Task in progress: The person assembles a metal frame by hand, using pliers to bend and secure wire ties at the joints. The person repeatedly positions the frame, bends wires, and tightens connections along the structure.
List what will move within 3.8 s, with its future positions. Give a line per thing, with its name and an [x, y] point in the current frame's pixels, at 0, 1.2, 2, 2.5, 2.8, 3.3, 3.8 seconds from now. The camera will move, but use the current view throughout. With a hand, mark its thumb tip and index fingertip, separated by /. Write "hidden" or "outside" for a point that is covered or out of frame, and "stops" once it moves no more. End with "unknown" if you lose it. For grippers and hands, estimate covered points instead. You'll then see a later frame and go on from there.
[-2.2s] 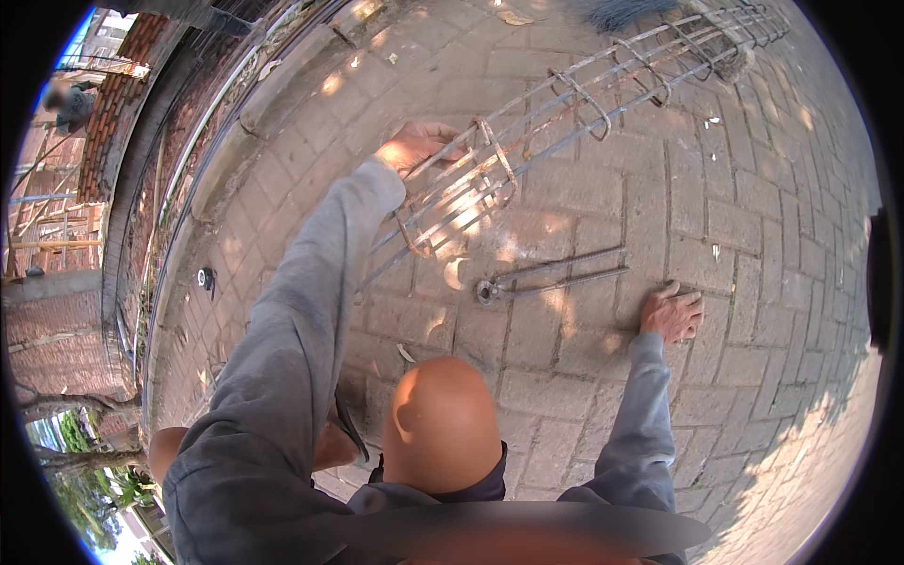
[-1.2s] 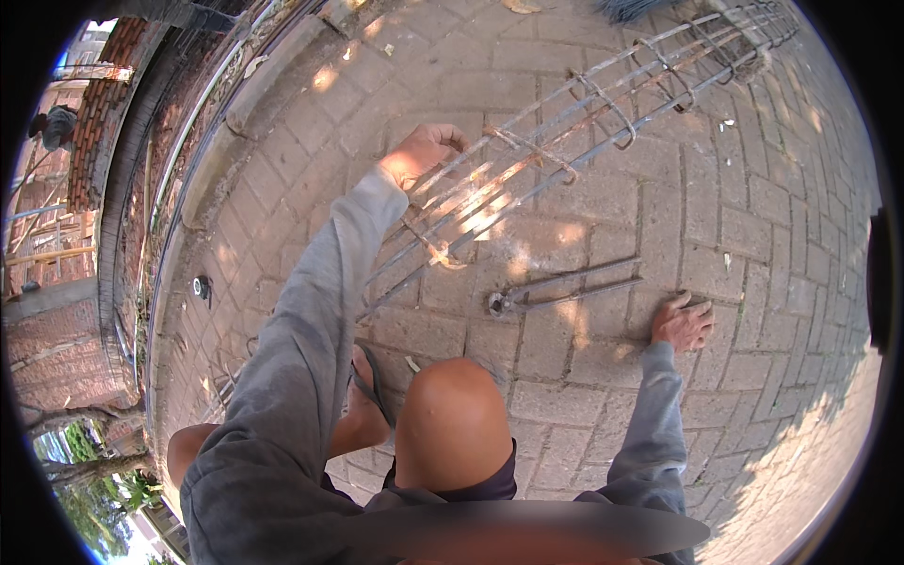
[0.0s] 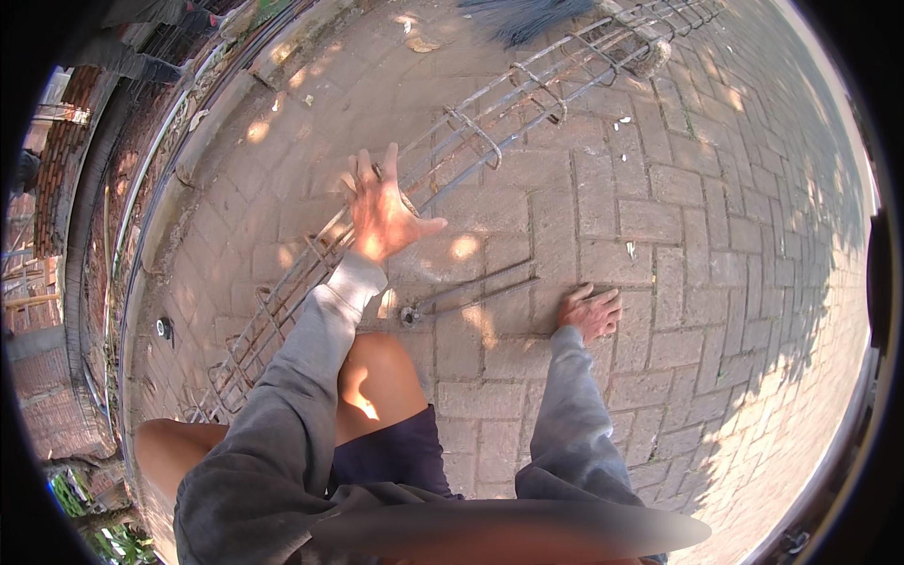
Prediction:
rebar frame with stirrups: [395, 198] [482, 118] [487, 109] [427, 164] [425, 167] [402, 199] [393, 201]
left hand: [430, 218]/[388, 148] [552, 120]/[521, 66] [563, 113]/[524, 64] [484, 172]/[451, 98] [499, 156]/[462, 98] [436, 206]/[413, 117] [446, 207]/[403, 140]

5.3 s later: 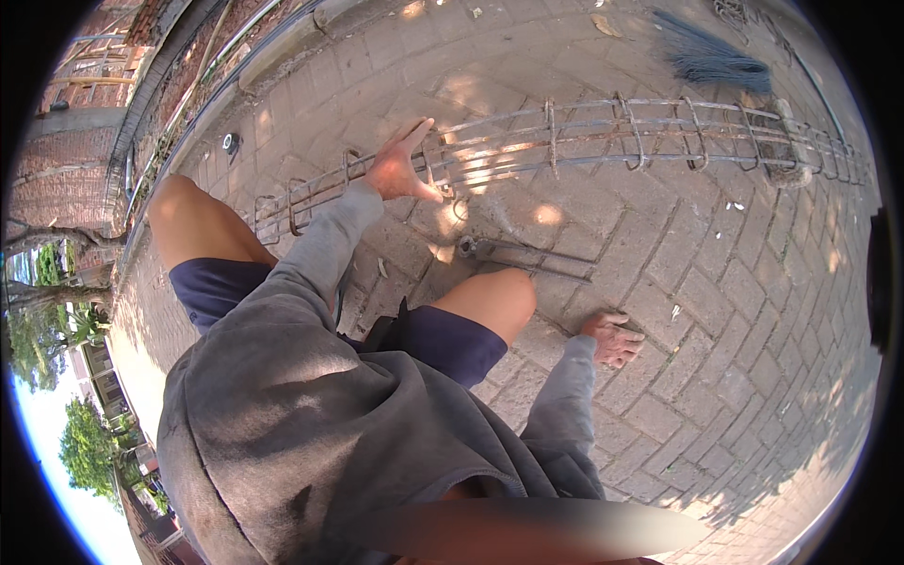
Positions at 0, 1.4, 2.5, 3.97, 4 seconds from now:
rebar frame with stirrups: [473, 153] [499, 142] [424, 166] [358, 190] [359, 189]
left hand: [435, 199]/[429, 119] [555, 177]/[566, 101] [402, 212]/[393, 141] [338, 229]/[329, 165] [341, 229]/[333, 165]
right hand: [625, 317]/[644, 338] [626, 318]/[645, 339] [637, 315]/[653, 337] [370, 341]/[367, 332] [369, 339]/[367, 329]

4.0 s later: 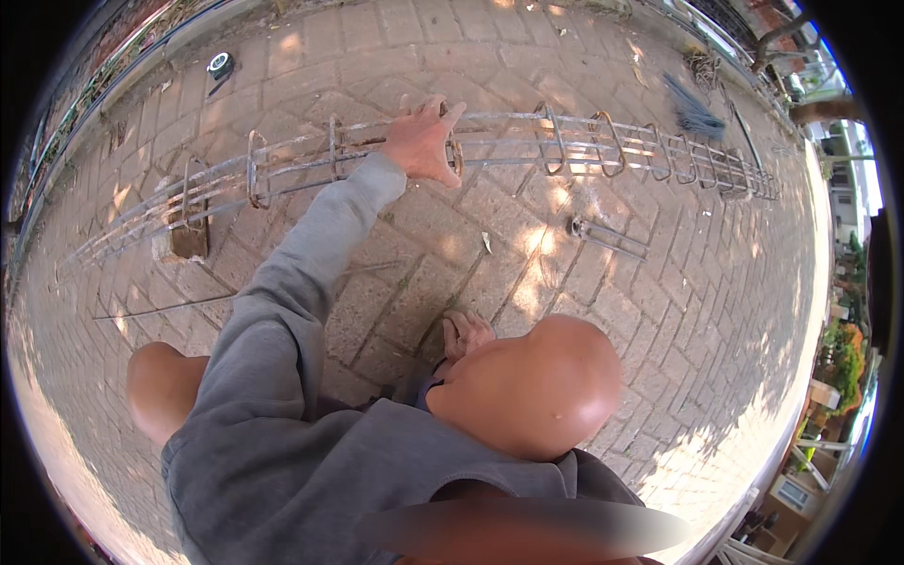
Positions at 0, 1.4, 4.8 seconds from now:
rebar frame with stirrups: [501, 141] [479, 133] [477, 140]
left hand: [449, 185]/[459, 106] [407, 175]/[411, 98] [333, 194]/[336, 116]
right hand: [440, 334]/[438, 322] [463, 324]/[464, 312] [479, 343]/[489, 325]

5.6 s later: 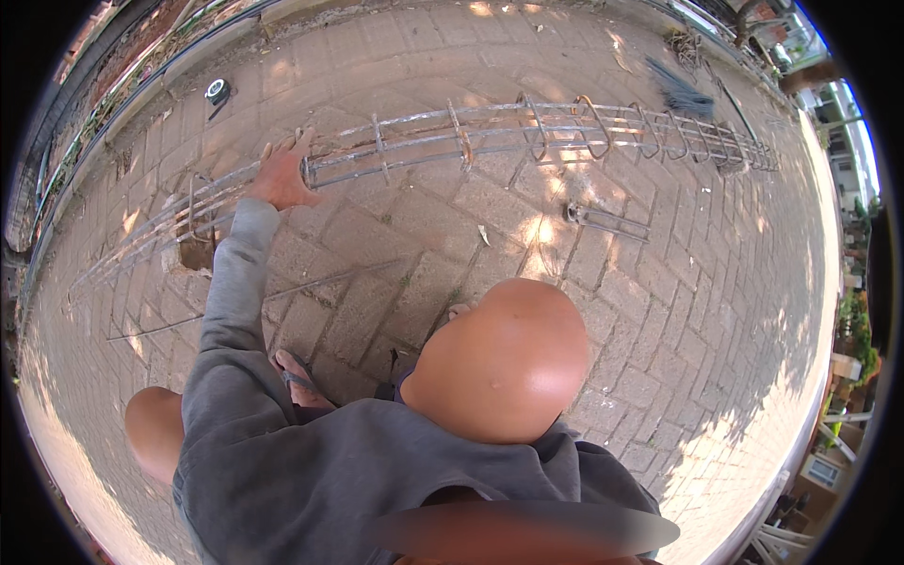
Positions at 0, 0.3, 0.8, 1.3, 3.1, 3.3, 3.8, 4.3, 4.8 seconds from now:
rebar frame with stirrups: [473, 136] [489, 131] [432, 139] [418, 141] [545, 127] stops
thin tie wire: hidden hidden hidden hidden [502, 267] [497, 274] [456, 248] [434, 229] [411, 244]
left hand: [315, 202]/[309, 126] [356, 193]/[354, 100] [222, 165]/[203, 149] [216, 205]/[214, 205] [476, 302]/[488, 272] [469, 289]/[473, 274] [439, 245]/[434, 241] [385, 224]/[396, 222] [361, 248]/[369, 244]
right hand: [457, 338]/[467, 318] [447, 331]/[457, 310] [448, 321]/[454, 298] [441, 335]/[445, 310] [508, 275]/[505, 278] [512, 264]/[508, 265] [459, 277]/[458, 250] [463, 257]/[467, 247] [444, 262]/[452, 260]

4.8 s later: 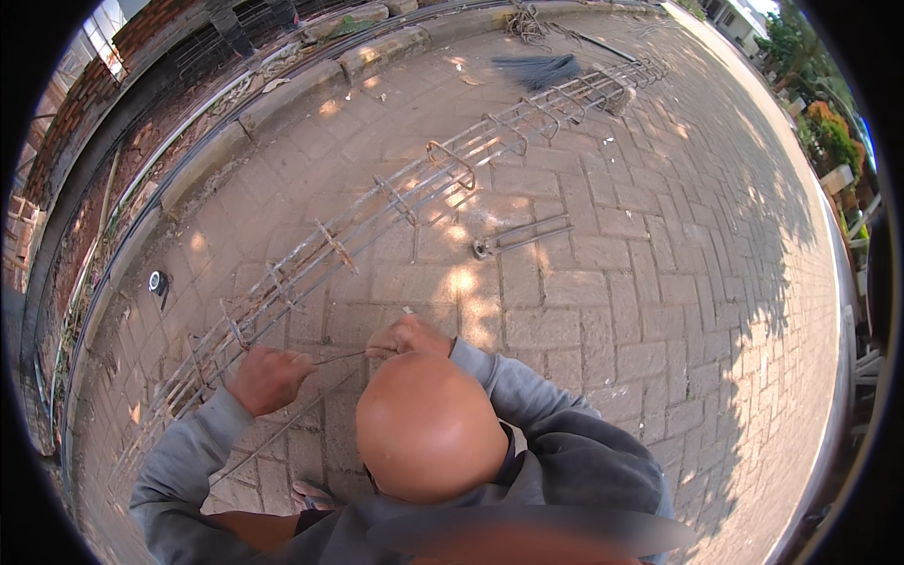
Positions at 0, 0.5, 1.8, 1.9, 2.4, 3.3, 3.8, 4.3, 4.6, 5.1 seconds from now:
long steel pliers: [521, 236] [521, 236] [521, 236] [521, 236] [521, 236] [521, 236] [527, 250] [592, 442] [633, 540] [723, 481]
rebar frame with stirrups: [400, 198] [400, 198] [400, 198] [400, 198] [328, 272] [434, 238] stops
thin tie wire: [340, 356] [339, 387] [395, 271] [392, 277] [368, 334] hidden hidden hidden hidden hidden
left hand: [302, 378]/[307, 371] [309, 419]/[309, 408] [215, 389]/[200, 317] [221, 390]/[203, 319] [221, 387]/[203, 325] [182, 372]/[182, 342] [234, 331]/[233, 301] [278, 408]/[278, 376] unknown
right hand: [375, 358]/[385, 352] [357, 384]/[355, 380] [424, 272]/[417, 273] [420, 281]/[415, 284] [394, 318]/[390, 318] [541, 276]/[533, 263] [533, 259]/[524, 247] [584, 453]/[598, 441] outside [747, 469]/[739, 475]

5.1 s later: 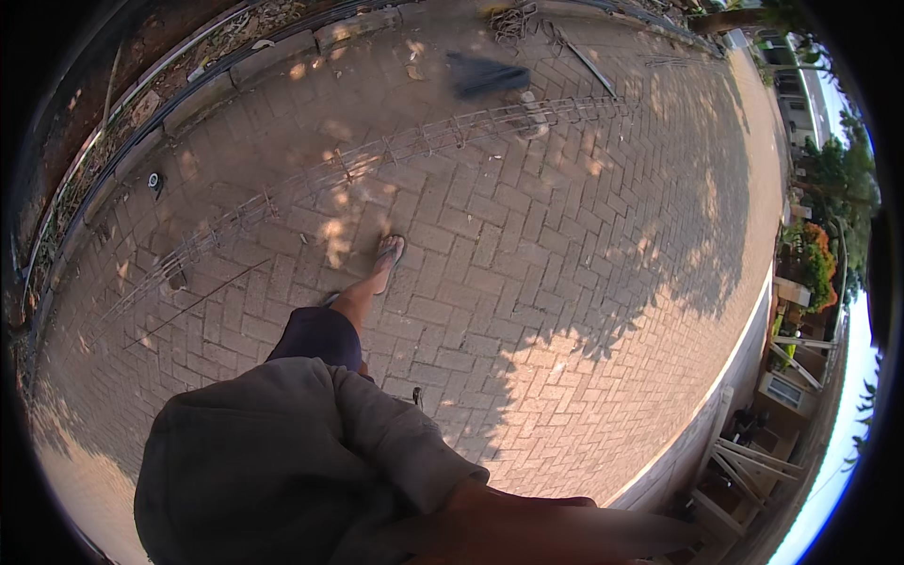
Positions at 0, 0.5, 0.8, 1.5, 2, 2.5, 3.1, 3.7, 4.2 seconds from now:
long steel pliers: [417, 400] [534, 318] [551, 243] [499, 178] [496, 186] [503, 185] [496, 170] [487, 171] [478, 153]
rebar frame with stirrups: [353, 165] [353, 165] [353, 165] [442, 134] stops
left hand: outside [769, 309]/[768, 308] [684, 231]/[680, 230] [420, 131]/[412, 120] stops
right hand: [434, 405]/[436, 407] [524, 343]/[524, 347] [546, 265]/[545, 267] [494, 191]/[504, 187] [503, 195]/[517, 183] [497, 202]/[500, 204] [504, 192]/[506, 194] [498, 190]/[500, 192] [490, 178]/[492, 178]

